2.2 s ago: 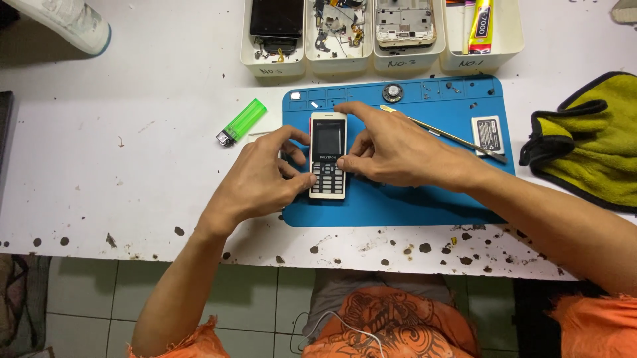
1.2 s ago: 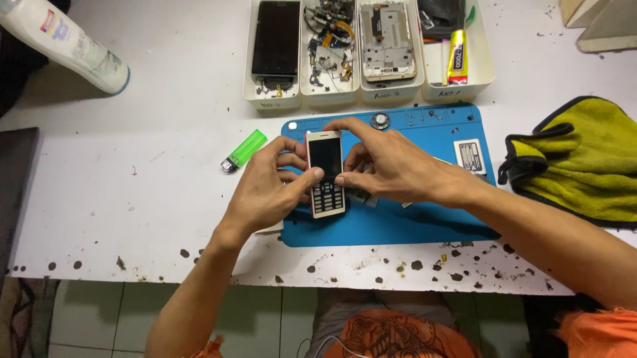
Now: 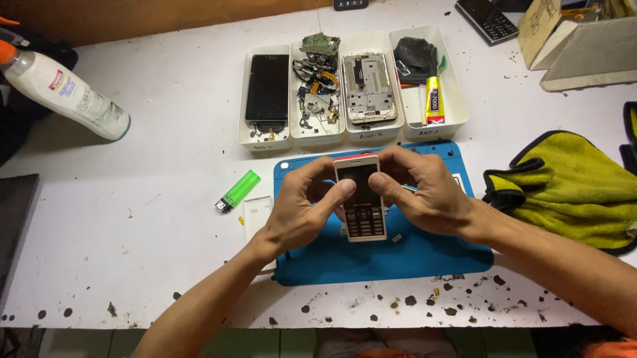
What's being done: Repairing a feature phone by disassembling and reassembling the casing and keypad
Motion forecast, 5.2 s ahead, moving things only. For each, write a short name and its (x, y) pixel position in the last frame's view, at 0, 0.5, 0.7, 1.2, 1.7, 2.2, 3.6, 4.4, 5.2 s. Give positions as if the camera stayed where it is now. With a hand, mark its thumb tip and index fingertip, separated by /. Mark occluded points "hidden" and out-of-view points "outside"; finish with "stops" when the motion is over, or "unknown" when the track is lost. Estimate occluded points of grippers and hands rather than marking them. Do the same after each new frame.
white and red feature phone: (360, 198) (376, 213) (376, 217) (377, 229) (377, 232) (372, 228) (372, 215) (372, 204) (350, 181)
left hand: (352, 180)/(359, 173) (369, 189)/(375, 187) (367, 194)/(374, 194) (368, 206)/(374, 206) (370, 210)/(375, 211) (362, 199)/(368, 205) (358, 192)/(371, 192) (362, 194)/(364, 204) (342, 175)/(348, 175)
right hand: (373, 175)/(367, 178) (378, 168)/(375, 207) (379, 175)/(382, 211) (381, 184)/(380, 222) (392, 186)/(373, 211) (376, 190)/(371, 217) (382, 179)/(382, 212) (372, 186)/(388, 218) (365, 210)/(379, 233)

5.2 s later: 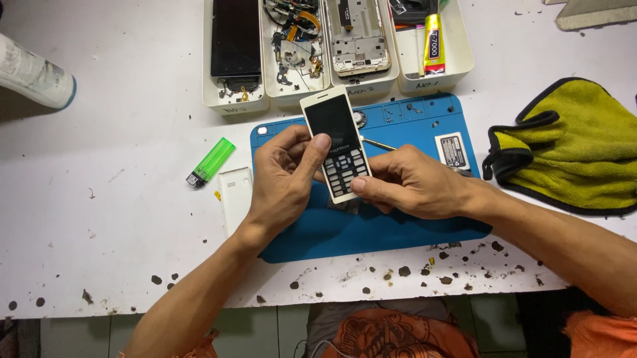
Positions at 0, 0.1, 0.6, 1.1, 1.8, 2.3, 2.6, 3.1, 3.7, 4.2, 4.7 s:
white and red feature phone: (336, 145) (336, 145) (339, 141) (340, 144) (329, 132) (328, 135) (329, 136) (337, 171) (333, 179) (341, 190) (345, 185)
left hand: (326, 140)/(334, 138) (327, 137)/(335, 137) (339, 138)/(343, 133) (332, 143)/(339, 140) (325, 146)/(324, 129) (340, 158)/(333, 139) (344, 158)/(341, 142) (337, 148)/(348, 138) (358, 178)/(355, 147) (361, 188)/(360, 176) (347, 162)/(356, 150)
right hand: (354, 179)/(370, 204) (353, 180)/(369, 204) (345, 193)/(362, 209) (346, 195)/(370, 218) (358, 155)/(359, 173) (361, 153)/(359, 179) (377, 126)/(360, 132) (371, 138)/(356, 155) (377, 161)/(356, 148) (375, 185)/(365, 167) (372, 140)/(355, 142)

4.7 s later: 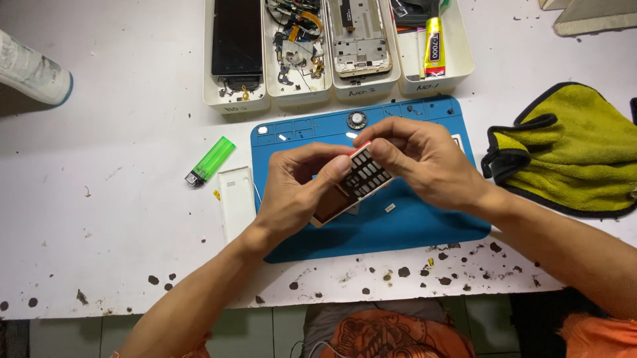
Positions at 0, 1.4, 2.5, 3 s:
white and red feature phone: (347, 185) (363, 186) (362, 203) (357, 202)
left hand: (350, 162)/(359, 150) (351, 164)/(353, 147) (350, 183)/(353, 169) (347, 165)/(354, 160)
right hand: (374, 141)/(357, 143) (375, 164)/(349, 139) (366, 181)/(348, 157) (371, 148)/(368, 185)

